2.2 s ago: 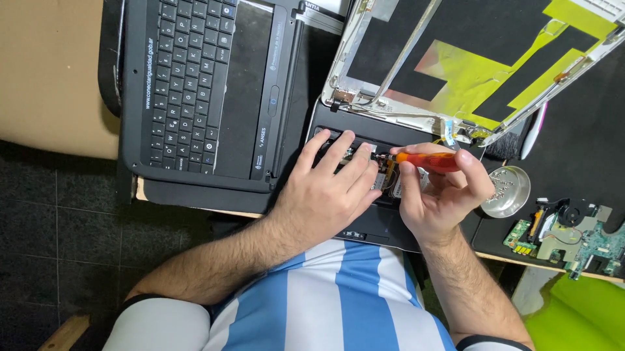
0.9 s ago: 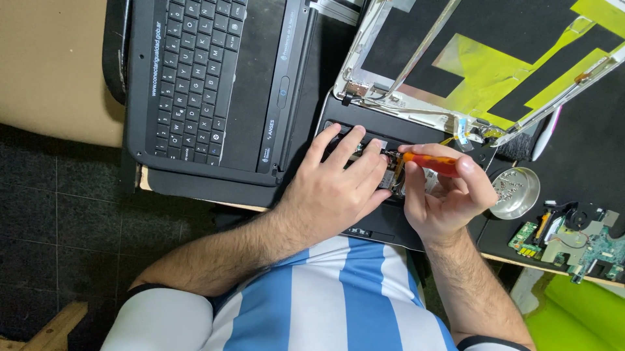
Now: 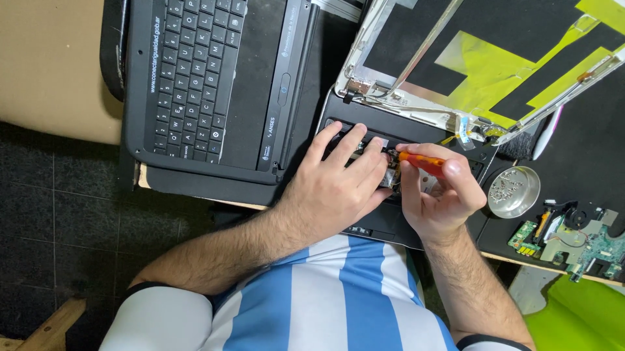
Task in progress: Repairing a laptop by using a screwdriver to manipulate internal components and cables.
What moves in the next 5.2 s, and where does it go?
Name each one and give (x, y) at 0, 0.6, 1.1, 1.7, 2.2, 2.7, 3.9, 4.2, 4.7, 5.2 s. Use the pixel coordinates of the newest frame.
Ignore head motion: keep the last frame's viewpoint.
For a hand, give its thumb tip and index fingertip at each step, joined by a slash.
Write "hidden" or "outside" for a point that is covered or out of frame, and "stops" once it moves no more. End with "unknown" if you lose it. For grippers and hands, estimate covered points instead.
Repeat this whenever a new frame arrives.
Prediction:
orange-red screwdriver: (417, 161) (415, 156) (414, 158) (418, 155) (418, 157) (414, 157) (410, 162) (427, 159) (501, 254) (502, 279)
left hand: (385, 189)/(382, 157) (385, 190)/(384, 159) (385, 192)/(380, 163) (384, 192)/(380, 162) (384, 191)/(384, 160) (384, 189)/(379, 159) (381, 183)/(379, 157) (351, 149)/(355, 111) (346, 153)/(342, 113) (387, 161)/(384, 139)
right hand: (407, 160)/(452, 164) (405, 155)/(446, 151) (404, 154)/(441, 158) (409, 151)/(448, 155) (407, 153)/(451, 158) (398, 155)/(442, 155) (395, 160)/(435, 159) (407, 156)/(457, 156) (476, 228)/(479, 230) (468, 251)/(471, 251)

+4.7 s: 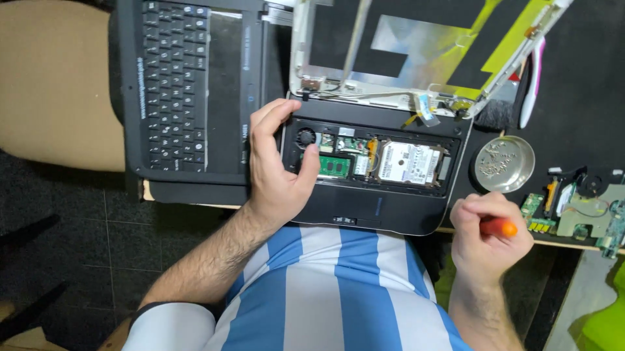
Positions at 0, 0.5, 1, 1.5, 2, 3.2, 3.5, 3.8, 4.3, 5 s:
orange-red screwdriver: (491, 226) (498, 254) (567, 233) (578, 192) (561, 189) (543, 177) (543, 173) (546, 175) (568, 179) (568, 177)
left hand: (308, 143)/(291, 106) (348, 145)/(341, 125) (354, 150)/(344, 129) (352, 148)/(342, 131) (353, 147)/(343, 133) (353, 146)/(345, 136) (355, 146)/(346, 135) (353, 147)/(347, 136) (353, 148)/(347, 137) (347, 150)/(342, 138)
right hand: (462, 203)/(467, 205) (459, 228)/(461, 228) (590, 246)/(558, 222) (561, 182)/(616, 196) (548, 185)/(597, 194) (536, 178)/(569, 177) (536, 176)/(566, 173) (540, 179)/(571, 177) (567, 183)/(597, 181) (570, 180)/(613, 171)

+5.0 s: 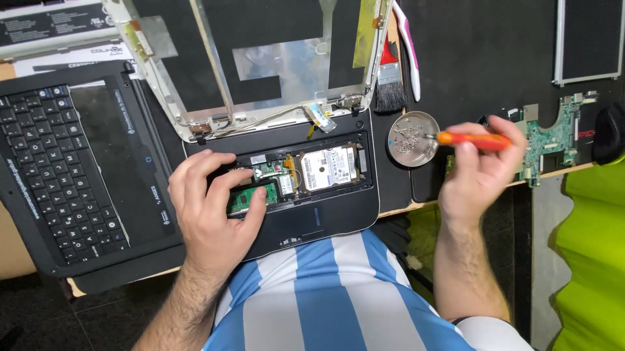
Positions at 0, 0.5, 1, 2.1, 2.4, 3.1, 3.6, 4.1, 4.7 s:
orange-red screwdriver: (462, 139) (464, 140) (402, 152) (278, 154) (276, 155) (222, 133) (219, 146) (209, 158) (195, 169)
left hand: (258, 183)/(247, 175) (260, 184)/(247, 176) (255, 188)/(236, 175) (235, 183)/(229, 183) (236, 184)/(229, 185) (188, 197)/(192, 189) (190, 197)/(191, 184) (194, 195)/(192, 183) (200, 199)/(192, 184)
right hand: (465, 141)/(491, 124) (469, 140)/(493, 122) (411, 154)/(427, 123) (281, 155)/(290, 123) (280, 158)/(288, 123) (225, 142)/(220, 94) (222, 153)/(216, 120) (217, 162)/(195, 142) (201, 171)/(188, 160)

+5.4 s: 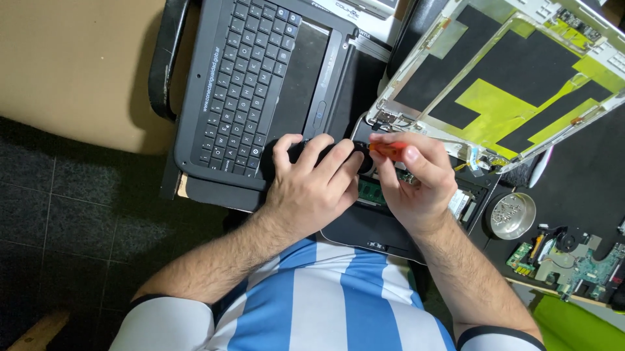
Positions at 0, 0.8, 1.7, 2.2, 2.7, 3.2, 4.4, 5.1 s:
orange-red screwdriver: (387, 149) (392, 149) (395, 141) (514, 212) (493, 248) (483, 238) (489, 234) (489, 234)
left hand: (350, 169)/(357, 156) (354, 169)/(359, 155) (352, 168)/(363, 156) (355, 164)/(364, 167) (353, 174)/(361, 182) (358, 178)/(365, 186) (364, 181)/(349, 180) (369, 184)/(354, 184)
right hand: (374, 152)/(402, 144) (382, 147)/(417, 144) (378, 144)/(417, 133) (506, 208)/(580, 206) (492, 240)/(507, 233) (482, 227)/(489, 236) (499, 280)/(478, 278) (493, 268)/(472, 258)

